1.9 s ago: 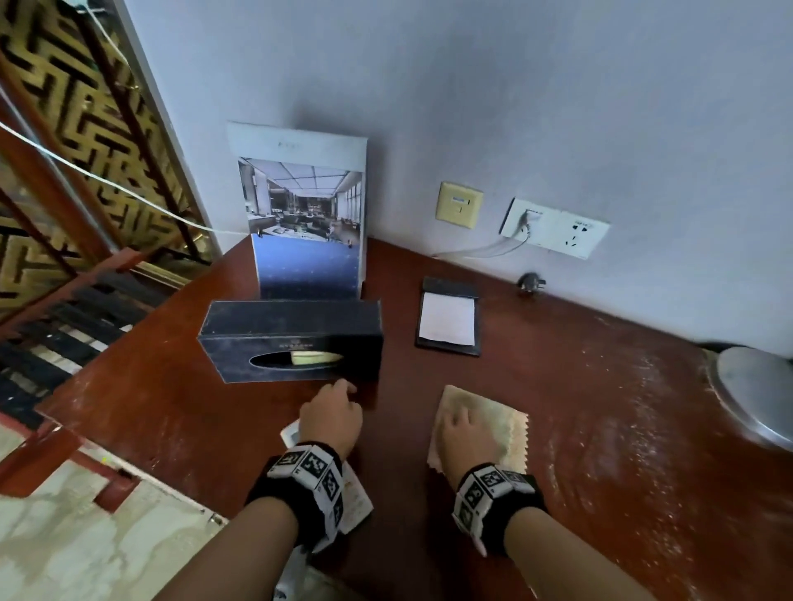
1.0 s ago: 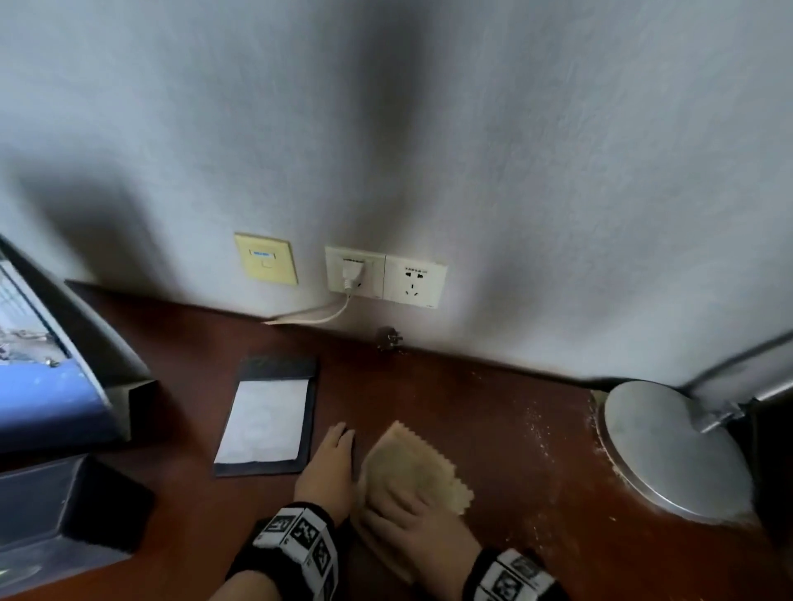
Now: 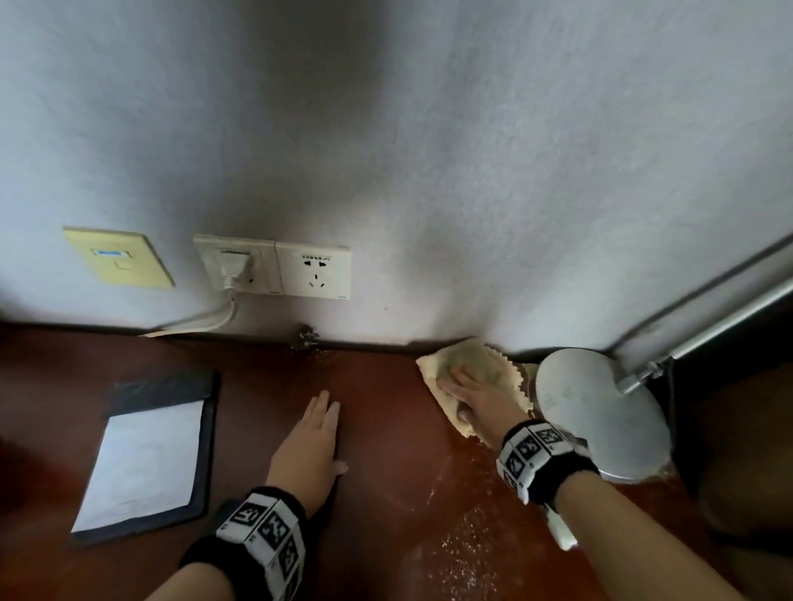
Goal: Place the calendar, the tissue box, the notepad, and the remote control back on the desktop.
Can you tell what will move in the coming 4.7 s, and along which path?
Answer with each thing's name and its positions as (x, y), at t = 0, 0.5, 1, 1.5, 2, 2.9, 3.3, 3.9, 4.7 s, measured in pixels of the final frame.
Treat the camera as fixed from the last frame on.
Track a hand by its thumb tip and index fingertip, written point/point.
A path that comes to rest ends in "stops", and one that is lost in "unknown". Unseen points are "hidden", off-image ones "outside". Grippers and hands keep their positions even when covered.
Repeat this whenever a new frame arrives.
yellow cleaning cloth: (475, 389) (453, 388) (422, 493) (407, 484) outside outside outside outside outside
left hand: (343, 446)/(338, 385) (460, 415)/(470, 378) (391, 524)/(406, 505) (396, 513)/(406, 466) outside/(401, 580) outside outside outside outside
right hand: (458, 402)/(433, 368) (519, 438)/(525, 381) (484, 467)/(485, 401) (478, 480)/(479, 410) (465, 600)/(456, 493) outside outside outside outside

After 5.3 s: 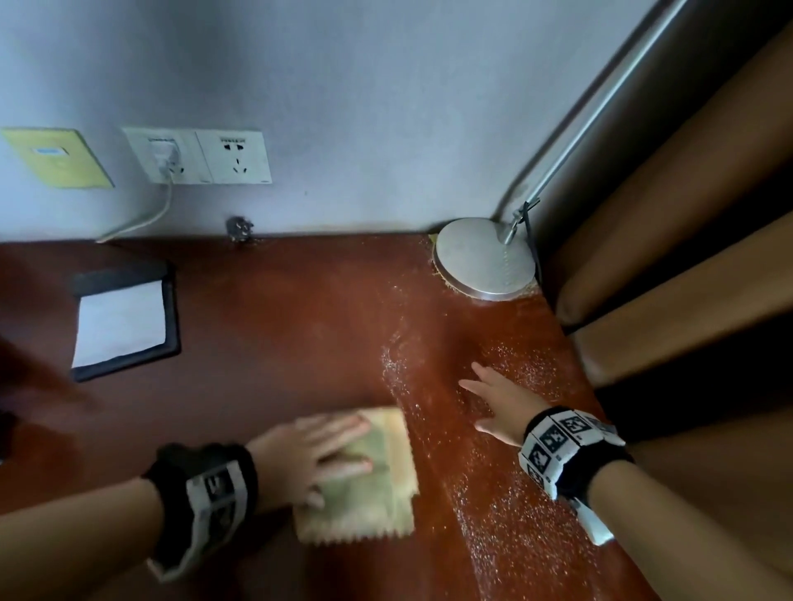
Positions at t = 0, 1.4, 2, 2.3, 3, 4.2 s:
yellow cleaning cloth: (356, 475) outside (517, 569) (518, 571) (362, 466) (404, 256)
left hand: (323, 505)/(344, 462) outside outside/(489, 573) (447, 538)/(446, 477) (287, 387)/(291, 348) (338, 297)/(329, 260)
right hand: (478, 421)/(457, 372) (520, 481)/(492, 431) (534, 490)/(510, 466) (490, 591)/(489, 557) (376, 479)/(353, 488) (404, 265)/(387, 249)

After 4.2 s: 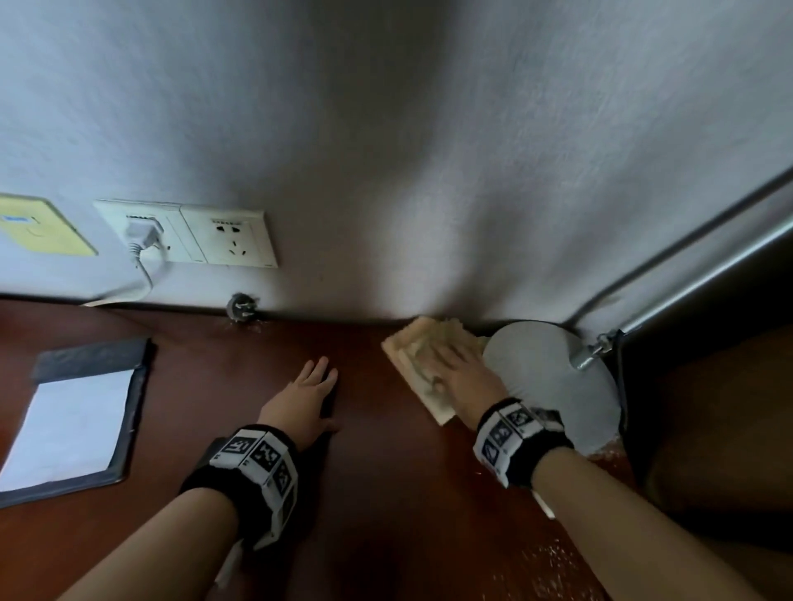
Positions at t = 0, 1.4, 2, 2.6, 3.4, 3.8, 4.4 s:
yellow cleaning cloth: (436, 366) (415, 403) (443, 511) (376, 597) outside outside outside
left hand: (341, 416)/(340, 359) (435, 424)/(442, 374) (445, 555)/(457, 502) outside/(408, 556) outside outside outside
right hand: (434, 379)/(416, 350) (515, 397)/(492, 390) (540, 498)/(511, 472) outside/(525, 571) outside outside outside

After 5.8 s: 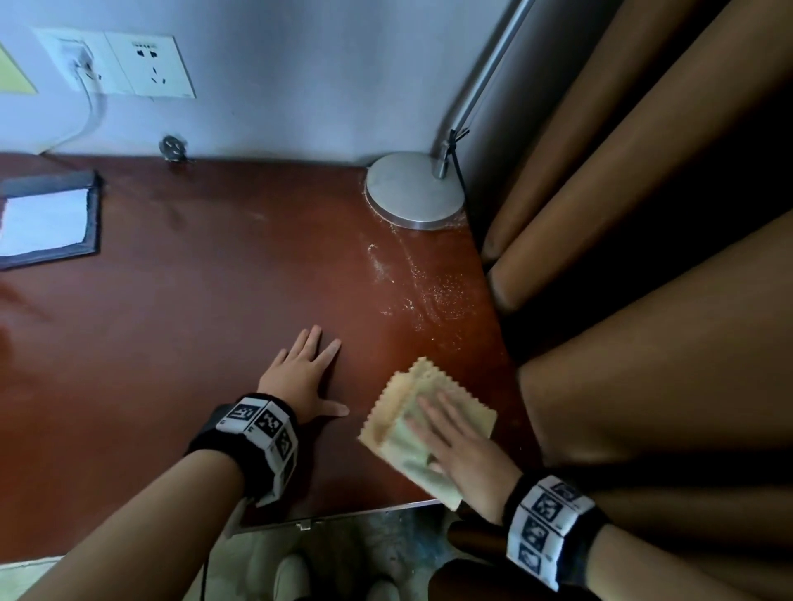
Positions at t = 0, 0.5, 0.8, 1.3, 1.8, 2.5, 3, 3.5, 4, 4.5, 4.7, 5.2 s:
yellow cleaning cloth: (428, 429) (423, 370) (415, 372) (377, 371) (401, 355) (383, 316) (436, 271) (441, 252) (430, 254) (391, 245) (362, 234) (278, 358)
left hand: (350, 406)/(339, 331) (328, 401)/(319, 321) (329, 399)/(320, 321) (305, 399)/(330, 316) (300, 349)/(331, 277) (311, 320)/(331, 255) (302, 314)/(326, 248) (304, 316)/(323, 244) (305, 315)/(323, 243) (294, 310)/(305, 242) (274, 304)/(288, 244) (222, 283)/(254, 252)
right hand: (435, 476)/(416, 415) (421, 380)/(406, 349) (414, 379)/(403, 347) (371, 385)/(361, 349) (399, 373)/(393, 341) (380, 343)/(385, 331) (416, 302)/(425, 276) (423, 260)/(429, 237) (411, 267)/(417, 236) (378, 261)/(372, 228) (357, 256)/(349, 217) (300, 370)/(281, 366)

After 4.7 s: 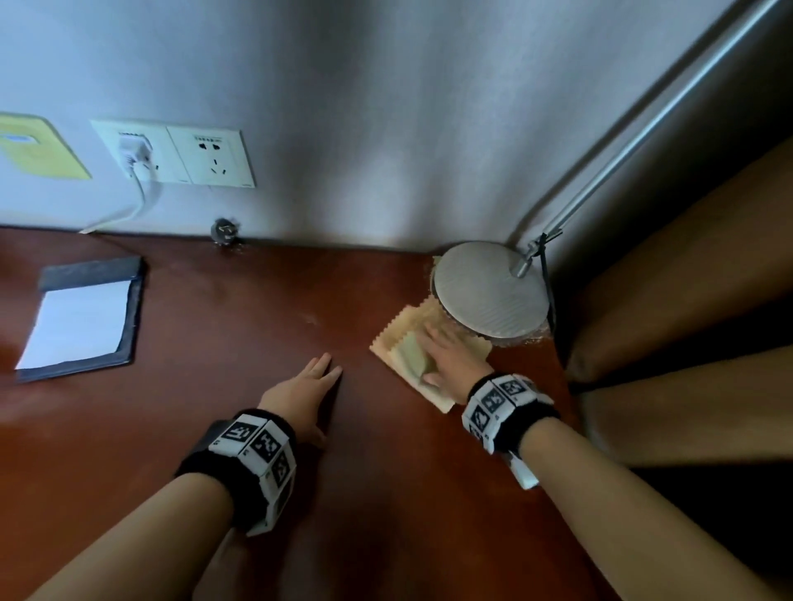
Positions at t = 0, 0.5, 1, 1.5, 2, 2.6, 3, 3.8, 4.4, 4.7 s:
yellow cleaning cloth: (430, 353) (326, 537) (401, 459) (365, 589) outside outside outside hidden hidden hidden
left hand: (322, 440)/(343, 357) (265, 416)/(304, 369) (242, 580)/(272, 472) outside/(223, 568) outside/(233, 553) (221, 586)/(252, 520) (124, 497)/(152, 437) (17, 361)/outside (68, 363)/(28, 290) (78, 374)/(47, 291)
right hand: (421, 374)/(413, 323) (350, 548)/(326, 530) (384, 480)/(371, 425) outside/(342, 533) outside outside (167, 503)/(139, 447) (98, 384)/(111, 288) (121, 377)/(158, 297) (119, 375)/(147, 293)

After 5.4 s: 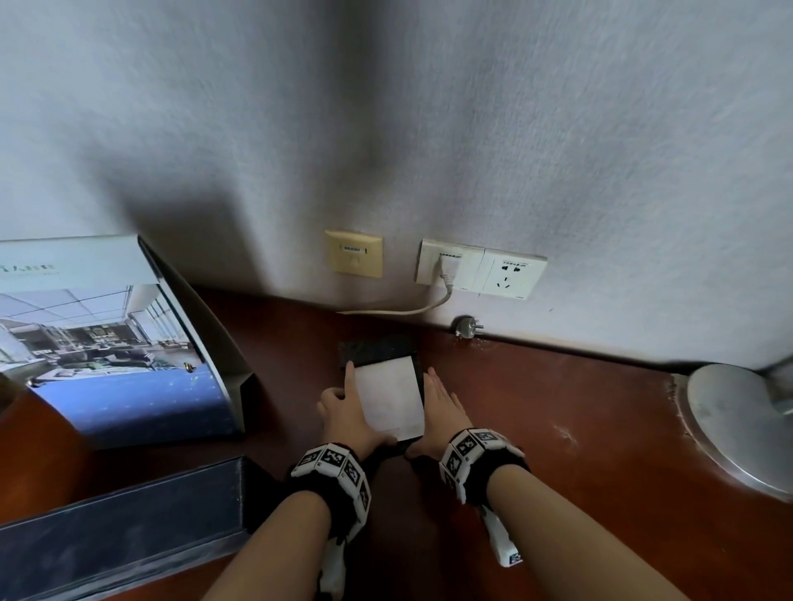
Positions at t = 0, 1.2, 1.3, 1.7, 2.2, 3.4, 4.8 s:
notepad in black holder: (385, 394) outside outside outside outside outside outside
left hand: (396, 434)/(345, 360) outside/(749, 515) outside/(745, 520) outside/(724, 535) outside/(714, 538) outside outside/(385, 555)
right hand: (403, 451)/(426, 368) outside outside outside outside/(785, 585) outside outside

